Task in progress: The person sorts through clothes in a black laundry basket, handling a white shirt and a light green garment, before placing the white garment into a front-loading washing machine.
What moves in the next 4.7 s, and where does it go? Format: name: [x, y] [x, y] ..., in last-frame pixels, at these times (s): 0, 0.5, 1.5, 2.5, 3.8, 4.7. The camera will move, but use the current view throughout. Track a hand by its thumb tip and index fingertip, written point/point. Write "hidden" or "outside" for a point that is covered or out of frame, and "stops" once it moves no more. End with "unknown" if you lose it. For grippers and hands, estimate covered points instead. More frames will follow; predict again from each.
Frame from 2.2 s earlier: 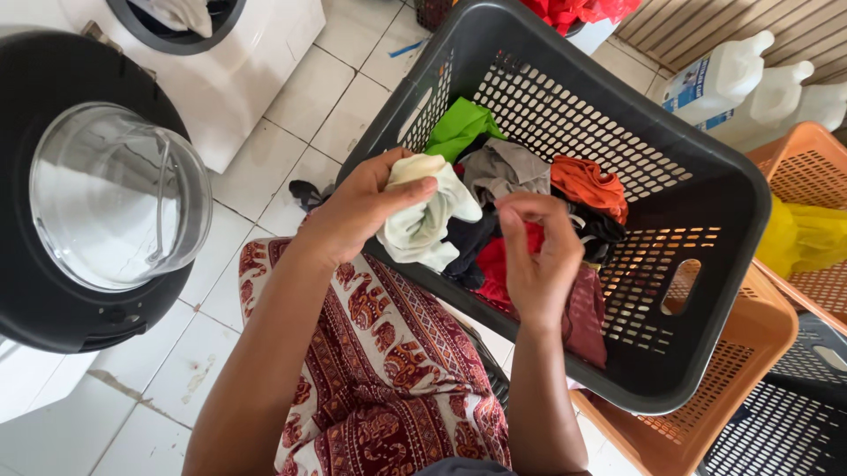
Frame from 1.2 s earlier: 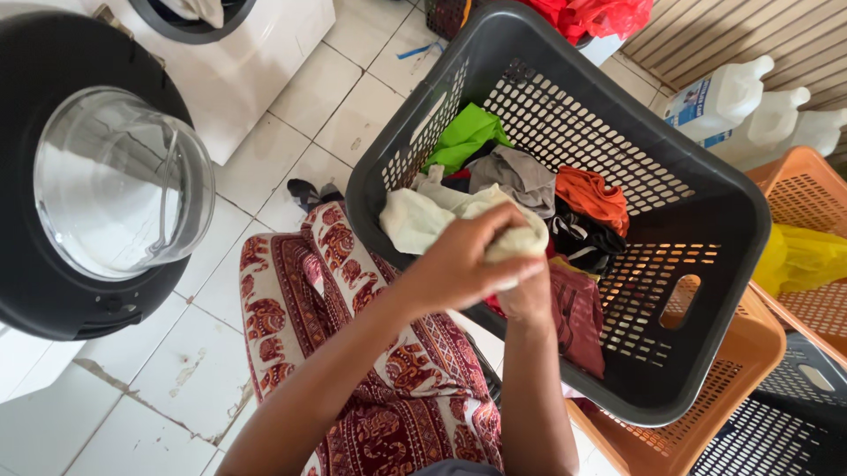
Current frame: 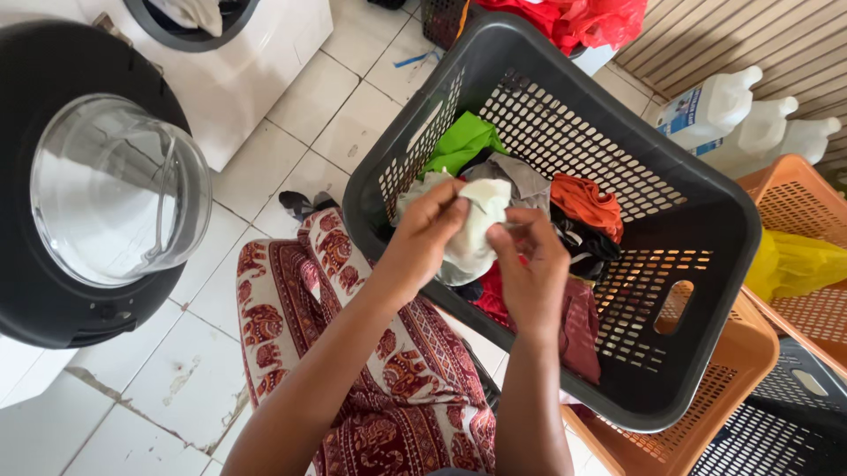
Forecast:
pale green long-sleeved shirt: [472, 227] [491, 229] [451, 217] [468, 241] [462, 228] [463, 221]
left hand: [463, 202]/[480, 200] [449, 194]/[437, 197] [406, 184]/[442, 193] [457, 234]/[449, 222] [428, 233]/[427, 212] [440, 226]/[442, 224]
right hand: [494, 226]/[503, 218] [574, 234]/[563, 234] [484, 228]/[485, 227] [515, 235]/[490, 216] [536, 223]/[531, 220] [517, 211]/[515, 214]

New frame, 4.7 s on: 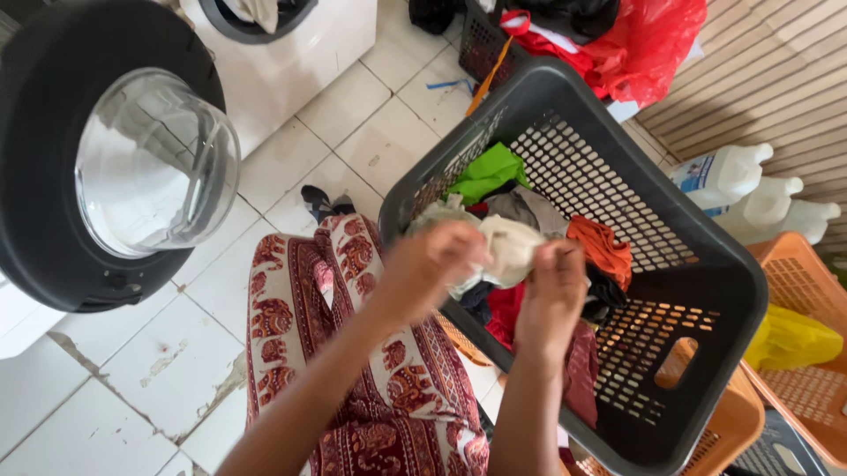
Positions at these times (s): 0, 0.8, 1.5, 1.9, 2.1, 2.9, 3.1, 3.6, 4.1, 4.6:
pale green long-sleeved shirt: [495, 250] [497, 232] [568, 187] [496, 207] [576, 191] [515, 174] [502, 210] [589, 147] [518, 62] [561, 150]
left hand: [475, 250]/[475, 249] [503, 231]/[497, 211] [480, 204]/[491, 177] [464, 226]/[468, 178] [474, 233]/[474, 186] [489, 107]/[487, 112] [592, 122]/[591, 125] [466, 36]/[472, 9] outside [588, 26]/outside
right hand: [548, 249]/[545, 251] [511, 223]/[532, 210] [747, 205]/[744, 157] [602, 196]/[610, 170] [689, 169]/[716, 151] [672, 172]/[710, 126] [581, 203]/[664, 108] [741, 117]/[748, 85] [717, 50]/[724, 27] [693, 45]/outside

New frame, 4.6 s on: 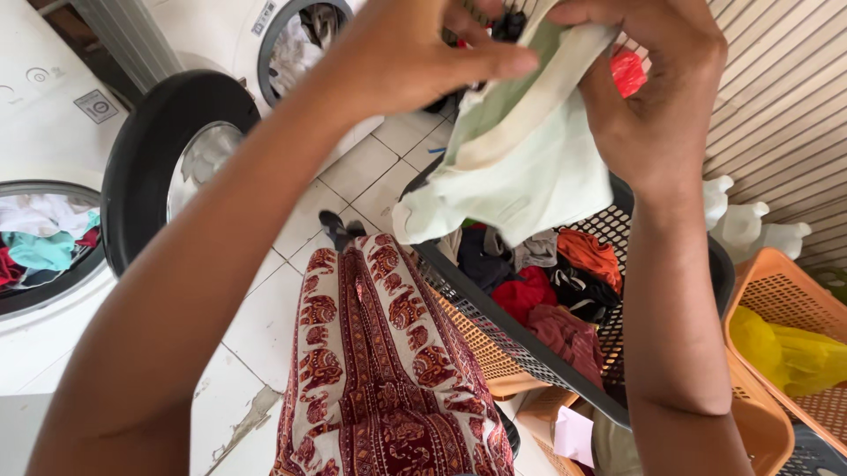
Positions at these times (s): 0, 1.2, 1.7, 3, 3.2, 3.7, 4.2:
pale green long-sleeved shirt: [527, 152] [492, 109] [522, 98] [594, 188] [579, 214] [474, 244] [471, 275]
left hand: [527, 60]/[499, 23] [481, 63]/outside [430, 57]/[481, 42] [474, 196]/[476, 207] [492, 227]/[503, 209] [451, 209]/[480, 212] [448, 230]/[452, 227]
right hand: [611, 70]/[575, 30] [562, 89]/[524, 66] [628, 86]/[582, 66] [680, 167]/[661, 133] [661, 192]/[642, 162] [513, 258]/[545, 224] [507, 279]/[518, 278]

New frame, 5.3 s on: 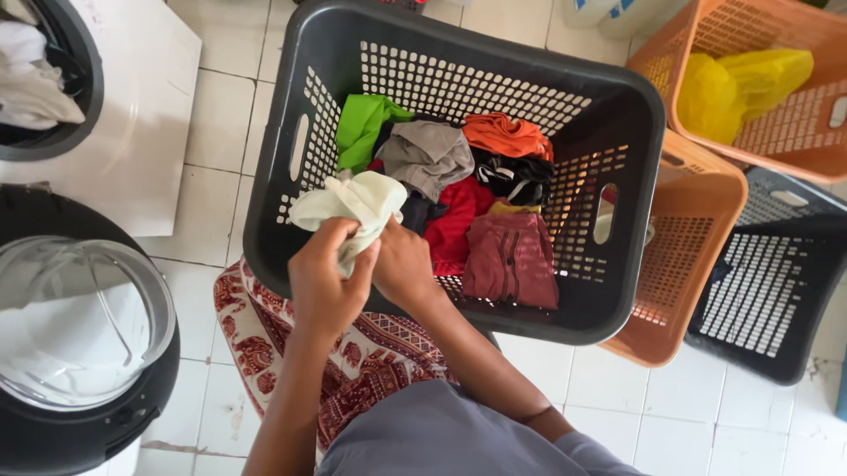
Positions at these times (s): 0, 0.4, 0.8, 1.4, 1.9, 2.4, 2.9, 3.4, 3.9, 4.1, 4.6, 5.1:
pale green long-sleeved shirt: [355, 212] [342, 211] [340, 213] [349, 266] [345, 263] [343, 266] [322, 253] [345, 258] [350, 268] [345, 274] [345, 267] [338, 265]
left hand: [373, 239]/[362, 228] [366, 237]/[352, 232] [354, 247]/[326, 222] [342, 259]/[329, 242] [343, 258]/[320, 228] [336, 248]/[318, 237] [295, 254]/[288, 223] [347, 273]/[322, 221] [343, 297]/[334, 240] [320, 292]/[329, 232] [330, 259]/[315, 225] [314, 253]/[311, 228]
right hand: [359, 248]/[364, 232] [332, 267]/[329, 251] [349, 259]/[351, 240] [362, 273]/[370, 263] [376, 279]/[367, 258] [371, 246]/[374, 232] [365, 259]/[372, 225] [383, 250]/[373, 250] [384, 217]/[380, 220] [374, 226]/[378, 213] [407, 242]/[413, 244] [377, 274]/[366, 244]

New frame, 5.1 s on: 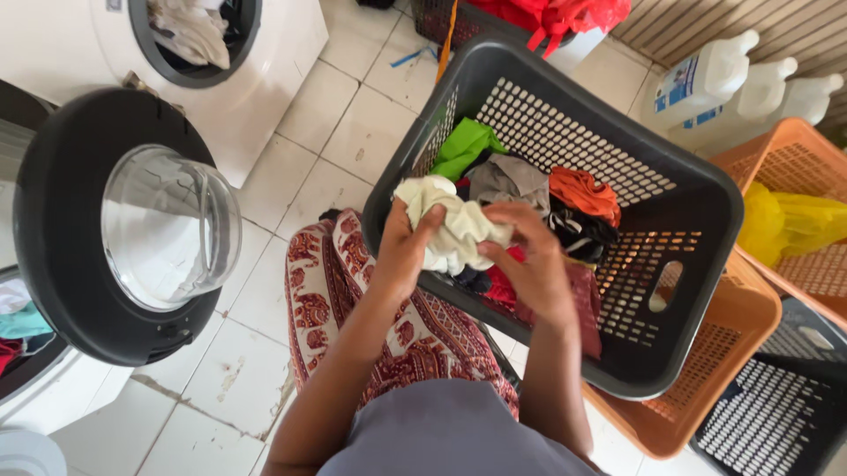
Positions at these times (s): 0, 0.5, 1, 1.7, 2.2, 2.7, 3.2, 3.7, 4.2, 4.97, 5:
pale green long-sleeved shirt: [450, 227] [508, 225] [471, 218] [460, 239] [513, 222] [507, 244] [439, 217] [446, 230] [430, 213] [448, 202] [446, 202]
left hand: [436, 209]/[436, 189] [437, 222]/[433, 213] [477, 260]/[466, 210] [469, 199]/[458, 203] [427, 205]/[425, 168] [454, 236]/[458, 220] [456, 234]/[439, 186] [446, 222]/[445, 194] [471, 255]/[479, 222] [452, 240]/[446, 216] [450, 241]/[446, 218]
right hand: [482, 249]/[487, 219] [634, 229]/[666, 209] [508, 223]/[501, 209] [509, 236]/[525, 216] [619, 223]/[616, 218] [585, 218]/[598, 202] [478, 217]/[475, 214] [483, 250]/[480, 243] [451, 246]/[452, 226] [452, 232]/[457, 211] [456, 231]/[459, 210]

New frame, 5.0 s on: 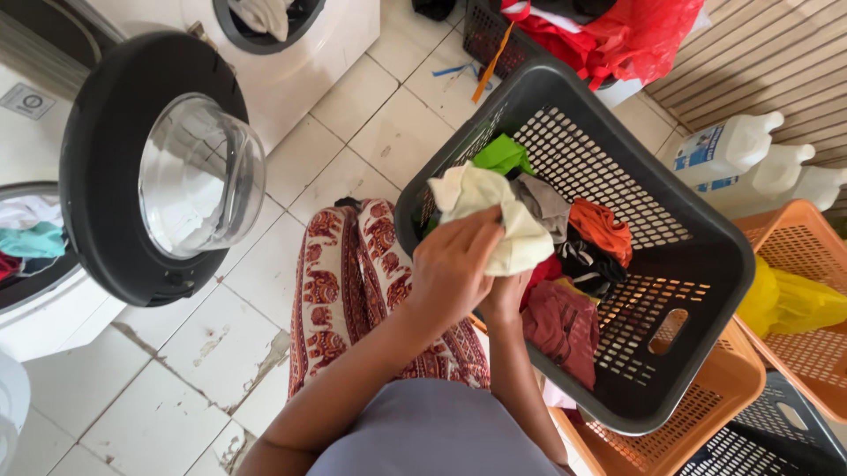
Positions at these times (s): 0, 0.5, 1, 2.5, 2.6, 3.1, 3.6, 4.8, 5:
pale green long-sleeved shirt: [492, 216] [482, 234] [479, 229] [499, 226] [497, 225] [478, 205] [475, 207] [538, 257] [647, 291]
left hand: [493, 252]/[496, 230] [505, 288]/[517, 267] [451, 210]/[452, 198] [474, 222]/[476, 220] [470, 214]/[475, 218] [470, 219]/[462, 202] [481, 240]/[461, 214] [539, 317]/[541, 237] [500, 273]/[526, 255]
right hand: [493, 246]/[499, 227] [474, 276]/[482, 248] [486, 253]/[500, 245] [549, 233]/[555, 232] [549, 233]/[558, 231] [506, 225]/[511, 221] [496, 248]/[504, 243] [595, 290]/[601, 287] outside

